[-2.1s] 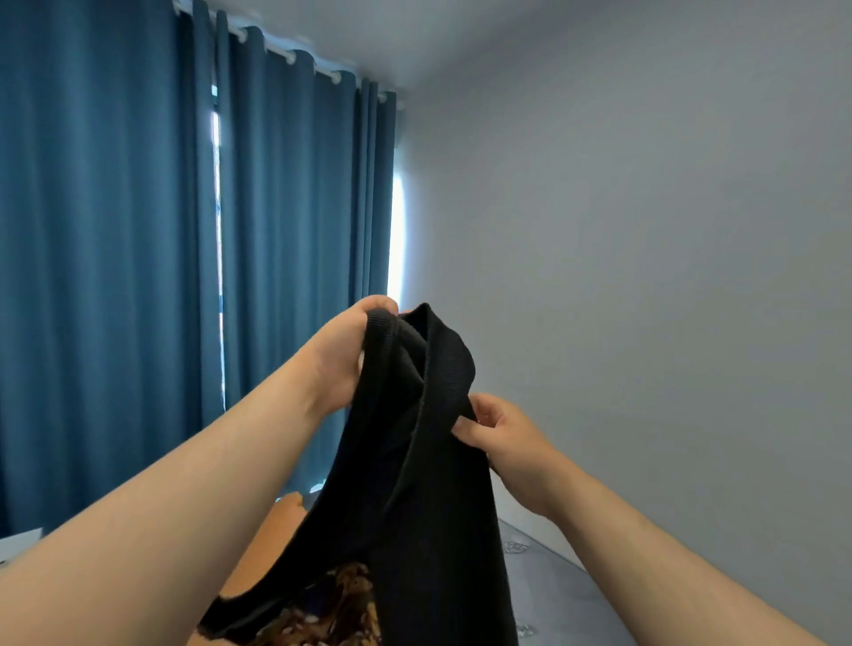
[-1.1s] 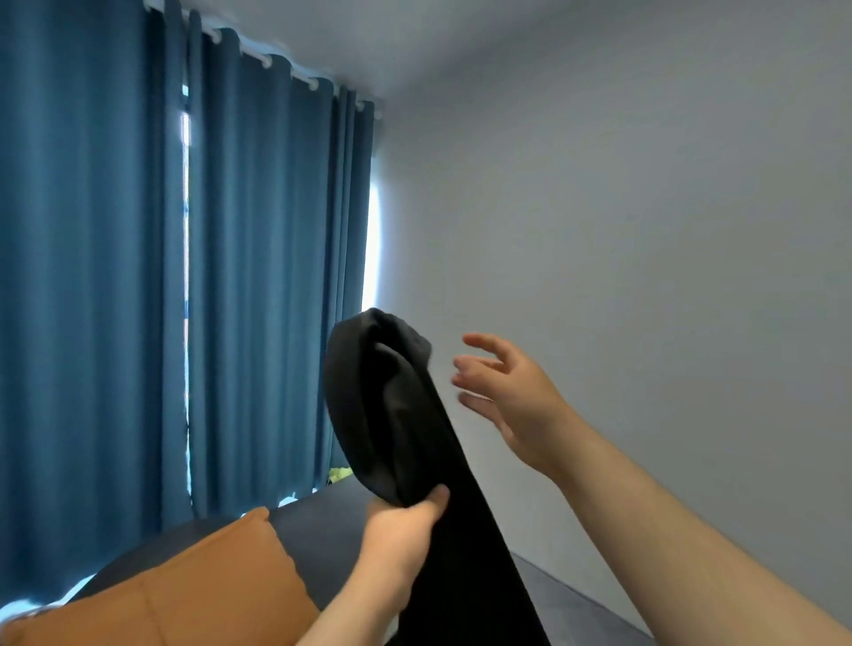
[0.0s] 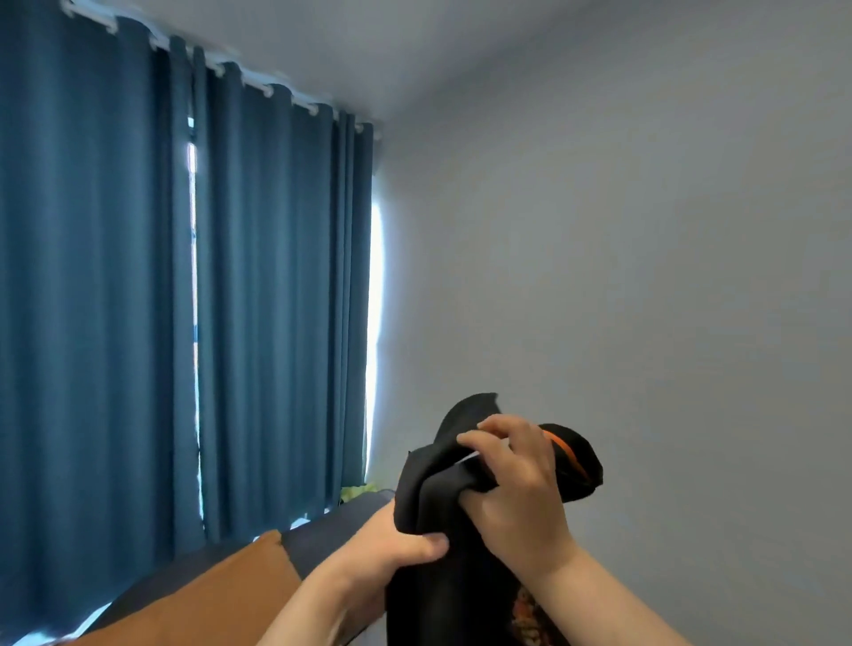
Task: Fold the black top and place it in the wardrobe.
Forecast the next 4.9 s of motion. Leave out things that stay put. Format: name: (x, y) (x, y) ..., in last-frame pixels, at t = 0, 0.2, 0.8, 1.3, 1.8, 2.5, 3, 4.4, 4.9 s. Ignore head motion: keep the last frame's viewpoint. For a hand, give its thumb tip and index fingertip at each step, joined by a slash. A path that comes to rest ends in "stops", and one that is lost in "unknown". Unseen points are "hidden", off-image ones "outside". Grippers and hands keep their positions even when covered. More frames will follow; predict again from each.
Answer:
black top with teddy bear print sleeve: (459, 533) (457, 529) (477, 548) (499, 543) (457, 557) outside outside (498, 619) (513, 629)
left hand: (457, 560)/(471, 505) (453, 566)/(464, 494) (391, 526)/(343, 489) (459, 543)/(475, 549) (338, 463)/(333, 486) (408, 590)/(413, 597) outside (457, 574)/(452, 574) (482, 586)/(473, 583)
right hand: (474, 477)/(460, 435) (497, 491)/(554, 421) (519, 429)/(499, 409) (515, 411)/(485, 410) (588, 519)/(614, 518) (607, 617)/(623, 631) outside (545, 601)/(554, 601) (541, 638)/(546, 625)

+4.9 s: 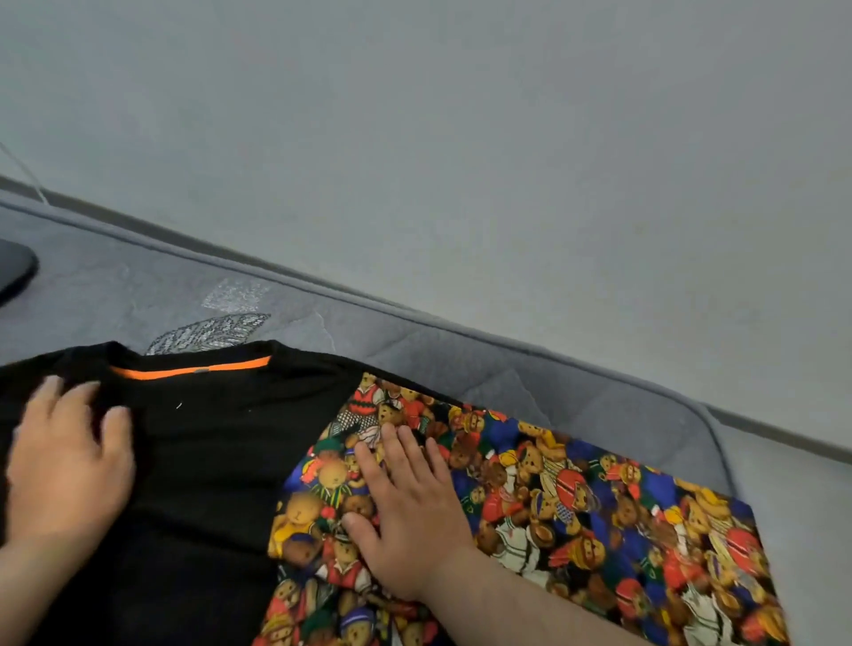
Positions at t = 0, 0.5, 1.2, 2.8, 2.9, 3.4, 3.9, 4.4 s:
black top with teddy bear print sleeve: (253, 526) (446, 512) (655, 420) outside outside outside outside outside
left hand: (119, 418)/(95, 405) (446, 498)/(399, 422) (733, 368)/(719, 379) unknown
right hand: (347, 508)/(358, 441) (689, 514)/(690, 472) (839, 439)/(837, 436) outside outside outside outside (552, 446)/(541, 468)

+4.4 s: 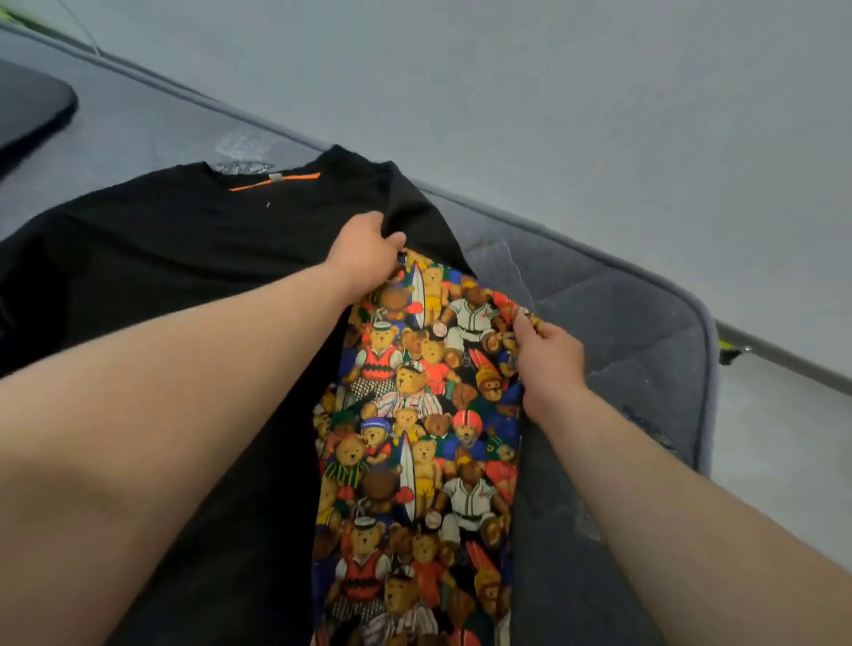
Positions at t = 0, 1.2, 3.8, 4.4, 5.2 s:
black top with teddy bear print sleeve: (280, 426) (200, 474) (185, 372) (177, 374) (136, 353)
left hand: (399, 234)/(392, 244) outside (18, 382)/(78, 399) (64, 363)/(59, 376) outside
right hand: (516, 313)/(501, 331) outside (154, 353)/(142, 355) (88, 291)/(102, 281) (66, 185)/(63, 234)

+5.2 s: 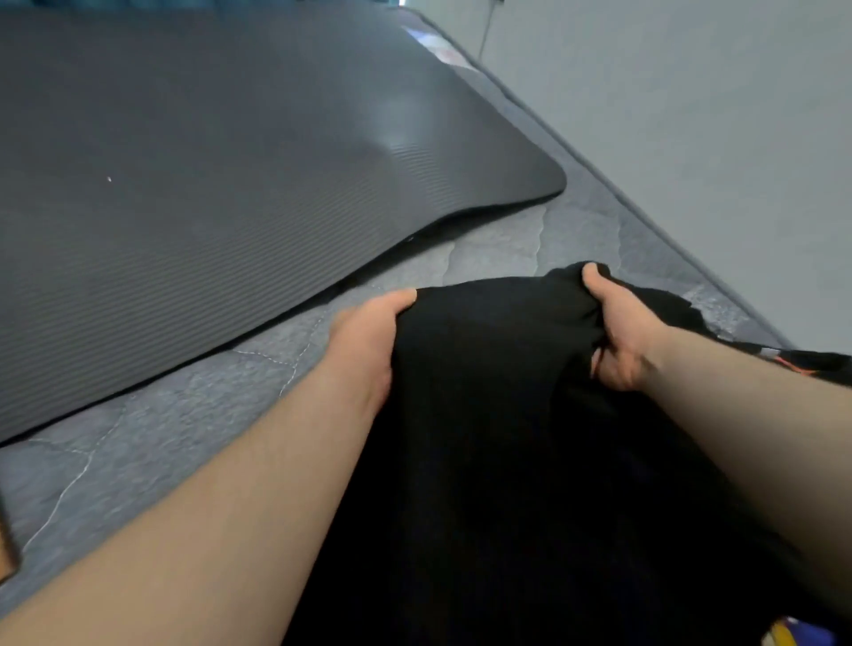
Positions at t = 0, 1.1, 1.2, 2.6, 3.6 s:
black top with teddy bear print sleeve: (559, 480) outside outside outside outside
left hand: (425, 298)/(424, 306) outside outside (512, 433)/(518, 418) outside
right hand: (579, 272)/(539, 308) outside outside outside outside

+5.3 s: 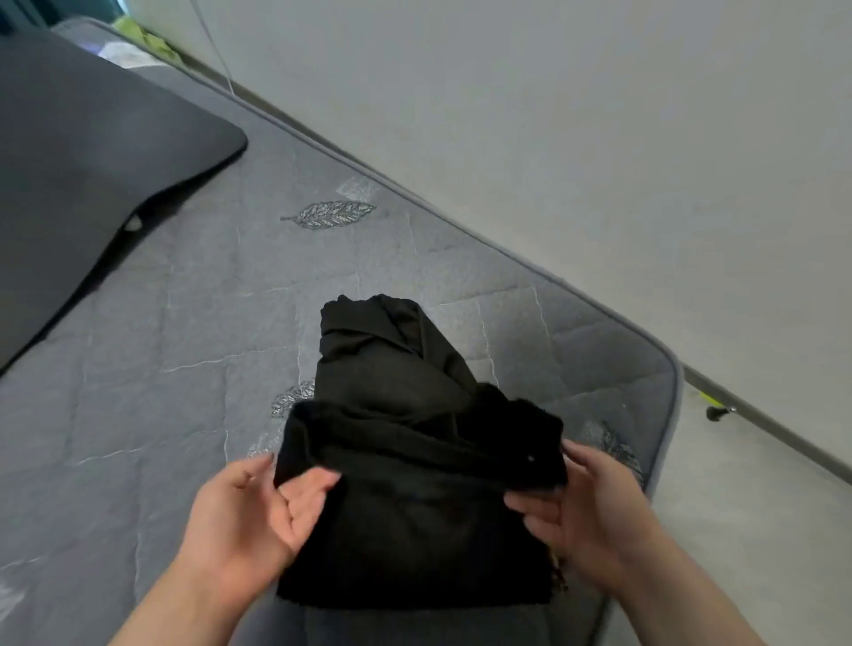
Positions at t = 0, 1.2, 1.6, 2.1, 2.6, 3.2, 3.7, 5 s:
black top with teddy bear print sleeve: (413, 473) (417, 408) (418, 421) outside (434, 478) (424, 450) (427, 453) (431, 521)
left hand: (278, 483)/(323, 450) (385, 420)/(369, 384) (331, 501)/(329, 493) outside (358, 345)/(357, 357) (442, 374)/(443, 333) (445, 370)/(445, 343) (413, 568)/(407, 485)
right hand: (550, 452)/(508, 459) (445, 420)/(451, 380) (516, 511)/(523, 505) outside (572, 378)/(575, 371) (415, 542)/(377, 488) (412, 544)/(389, 498) (455, 559)/(463, 484)

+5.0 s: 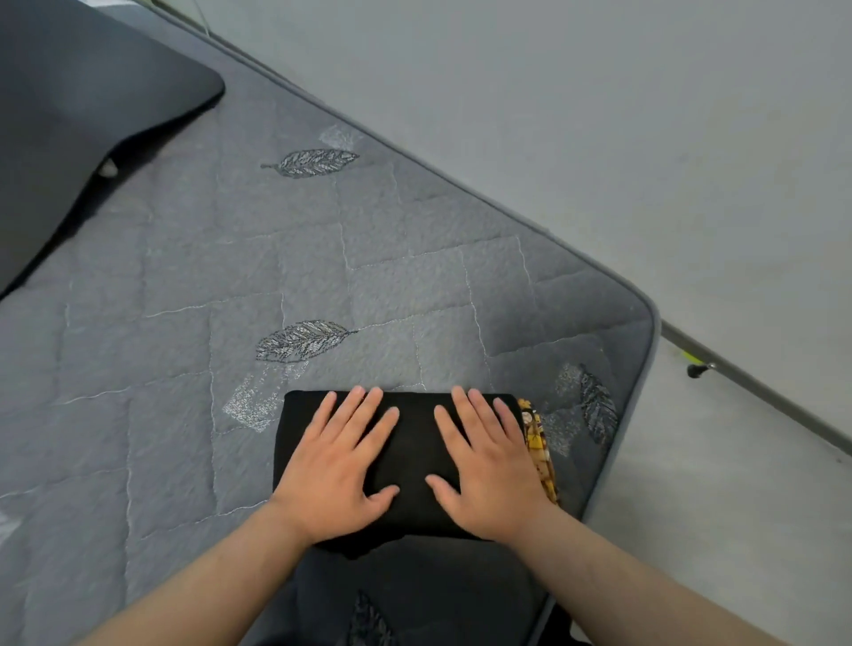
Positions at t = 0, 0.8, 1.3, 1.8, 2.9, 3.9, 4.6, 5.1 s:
black top with teddy bear print sleeve: (410, 466) (410, 466) (410, 466) (410, 466) outside hidden hidden hidden
left hand: (392, 490)/(387, 417) (393, 478)/(381, 407) (395, 478)/(386, 395) (394, 456)/(369, 396) unknown

